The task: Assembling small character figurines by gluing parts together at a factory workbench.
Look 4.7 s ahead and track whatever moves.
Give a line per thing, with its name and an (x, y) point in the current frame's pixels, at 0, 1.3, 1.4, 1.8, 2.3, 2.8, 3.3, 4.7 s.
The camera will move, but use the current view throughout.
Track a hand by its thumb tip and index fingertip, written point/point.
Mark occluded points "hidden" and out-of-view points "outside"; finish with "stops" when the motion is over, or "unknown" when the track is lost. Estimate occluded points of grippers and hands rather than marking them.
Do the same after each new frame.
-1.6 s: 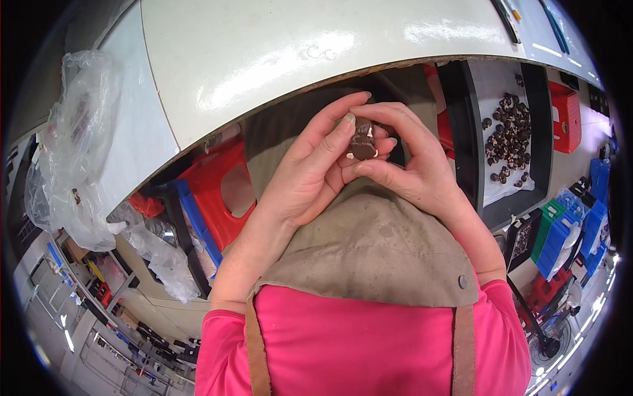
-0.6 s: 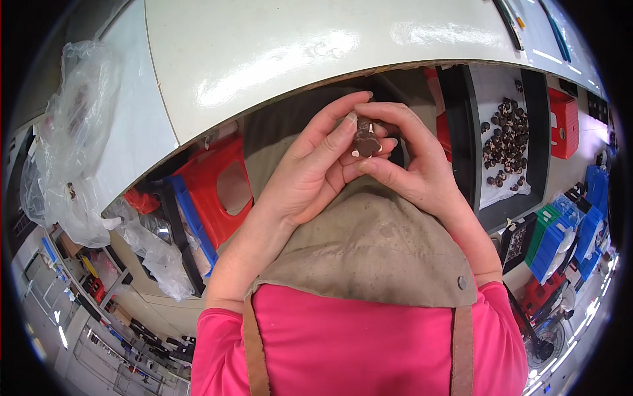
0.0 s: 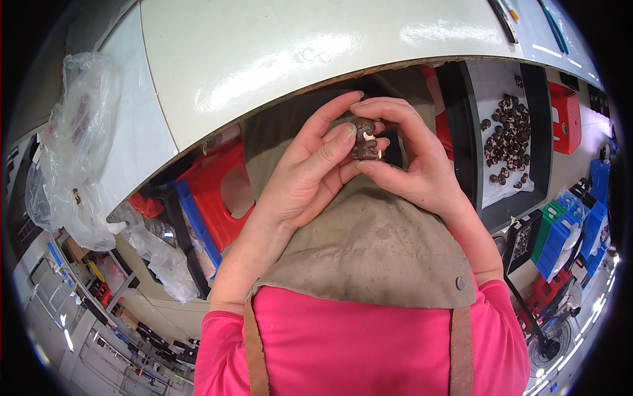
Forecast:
left hand: (346, 129)/(355, 94) (342, 123)/(357, 91) (343, 122)/(359, 91) (348, 122)/(363, 92) (352, 117)/(362, 91) unknown
right hand: (364, 165)/(363, 112) (366, 167)/(362, 111) (367, 166)/(364, 111) (370, 164)/(371, 111) (375, 157)/(380, 106) (527, 144)/(538, 128) (495, 136)/(499, 108) (387, 174)/(392, 104)

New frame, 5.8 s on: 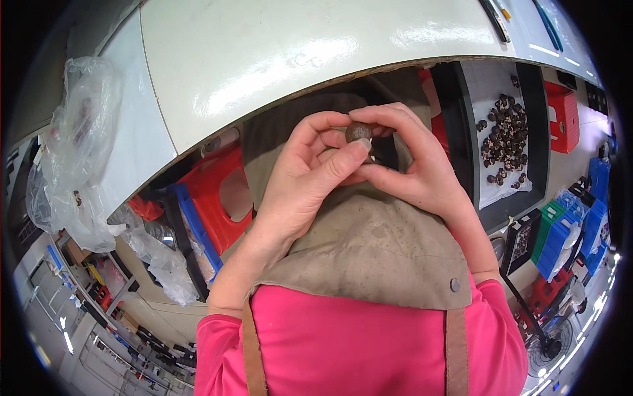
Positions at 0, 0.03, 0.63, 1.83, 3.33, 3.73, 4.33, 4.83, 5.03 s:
brown monkey figurine with red bib: (360, 140) (359, 140) (358, 145) (352, 145) (341, 142) stops
left hand: (349, 135)/(349, 119) (350, 137)/(349, 118) (329, 126)/(352, 118) (327, 129)/(352, 115) (317, 128)/(346, 118) (315, 125)/(347, 119) (315, 126)/(340, 110) (321, 132)/(331, 99) (326, 136)/(334, 100)
right hand: (365, 173)/(358, 112) (364, 172)/(356, 114) (363, 164)/(357, 114) (357, 163)/(353, 114) (353, 166)/(347, 113) (354, 167)/(344, 113) stops

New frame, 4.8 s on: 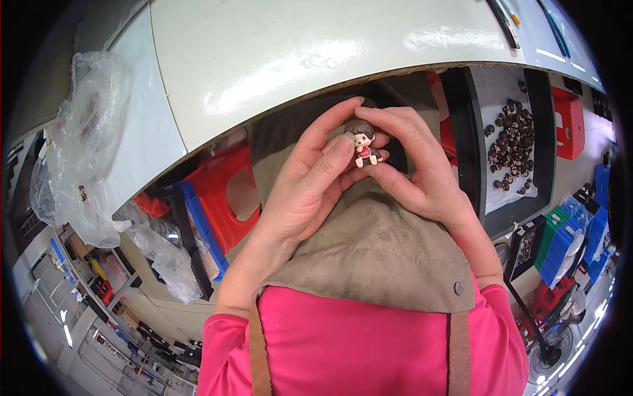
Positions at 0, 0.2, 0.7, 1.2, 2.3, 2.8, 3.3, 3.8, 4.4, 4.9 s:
brown monkey figurine with red bib: (363, 144) (364, 144) (360, 147) (366, 137) (373, 151) (370, 159) (364, 155) (359, 151) (356, 149) (351, 150)
left hand: (344, 133)/(351, 100) (349, 138)/(354, 101) (345, 145)/(349, 101) (344, 135)/(356, 107) (345, 134)/(366, 135) (349, 139)/(367, 143) (340, 145)/(354, 135) (342, 146)/(353, 130) (340, 146)/(355, 120) (333, 151)/(347, 111)
right hand: (374, 168)/(364, 111) (373, 167)/(366, 110) (366, 173)/(360, 117) (367, 162)/(382, 133) (361, 181)/(380, 148) (359, 184)/(375, 141) (358, 184)/(379, 140) (358, 184)/(377, 144) (362, 174)/(375, 147) (360, 180)/(372, 149)

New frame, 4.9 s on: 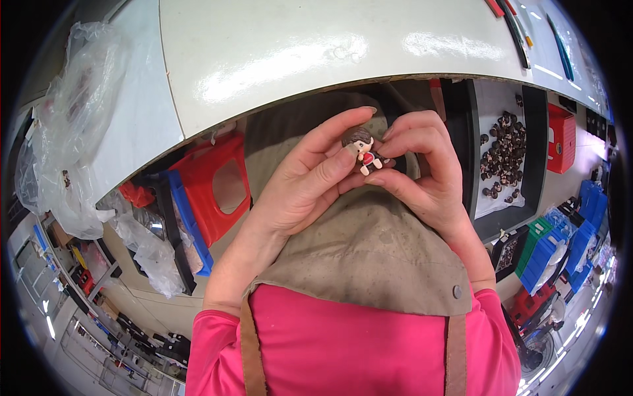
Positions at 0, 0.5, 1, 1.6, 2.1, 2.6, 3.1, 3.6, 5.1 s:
brown monkey figurine with red bib: (363, 149) (365, 153) (367, 150) (366, 144) (371, 148) (365, 143) (360, 141) (353, 140) (349, 137)
left hand: (347, 149)/(360, 108) (351, 153)/(368, 115) (347, 141)/(364, 113) (354, 149)/(361, 116) (361, 149)/(368, 122) (358, 144)/(364, 120) (355, 140)/(359, 124) (344, 132)/(351, 121) (339, 129)/(349, 122)
right hand: (368, 181)/(386, 150) (364, 182)/(381, 164) (366, 176)/(384, 149) (369, 162)/(384, 146) (374, 160)/(386, 151) (369, 157)/(380, 147) (366, 157)/(370, 145) (356, 148)/(355, 139) (357, 148)/(360, 138)

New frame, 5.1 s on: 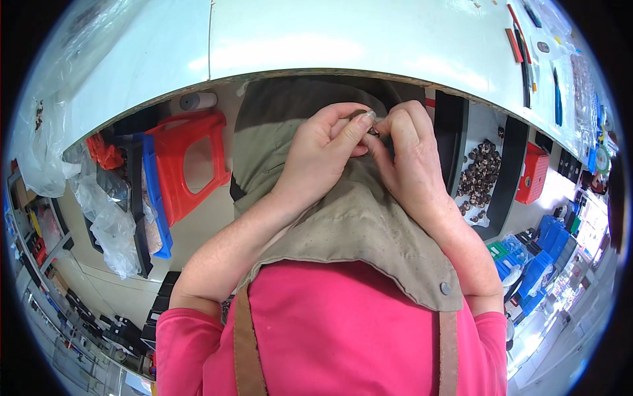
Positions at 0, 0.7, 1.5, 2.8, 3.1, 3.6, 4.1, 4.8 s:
brown monkey figurine with red bib: (371, 126) (362, 118) (385, 131) (386, 132) (386, 132) (383, 132) (380, 133) (399, 132)
small brown figurine arm piece: hidden hidden (427, 156) (418, 147) (416, 148) (417, 146) (417, 144) hidden
left hand: (366, 115)/(370, 112) (358, 108)/(368, 117) (374, 109)/(387, 109) stops
right hand: (374, 138)/(384, 128) (369, 141)/(374, 134) (422, 162)/(434, 152) (415, 160)/(436, 128) (413, 161)/(435, 130) (424, 156)/(425, 136) (432, 146)/(417, 127) (464, 135)/(451, 122)

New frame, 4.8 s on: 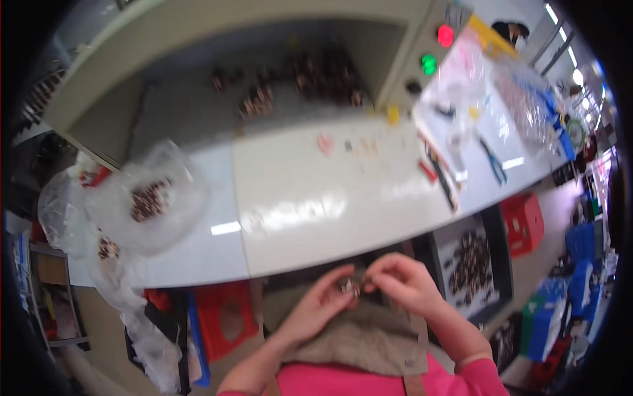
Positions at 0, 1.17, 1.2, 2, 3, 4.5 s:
brown monkey figurine with red bib: (349, 287) (277, 301) (277, 300) (246, 301) (332, 290) (358, 306)
left hand: (347, 294)/(347, 269) (271, 306)/(279, 280) (271, 305)/(279, 279) (248, 311)/(248, 281) (338, 313)/(333, 264) (363, 321)/(363, 279)
right hand: (375, 280)/(368, 275) (139, 121)/(137, 117) (141, 151)/(139, 147) (169, 197)/(166, 193) (352, 301)/(353, 288) (366, 307)/(367, 300)

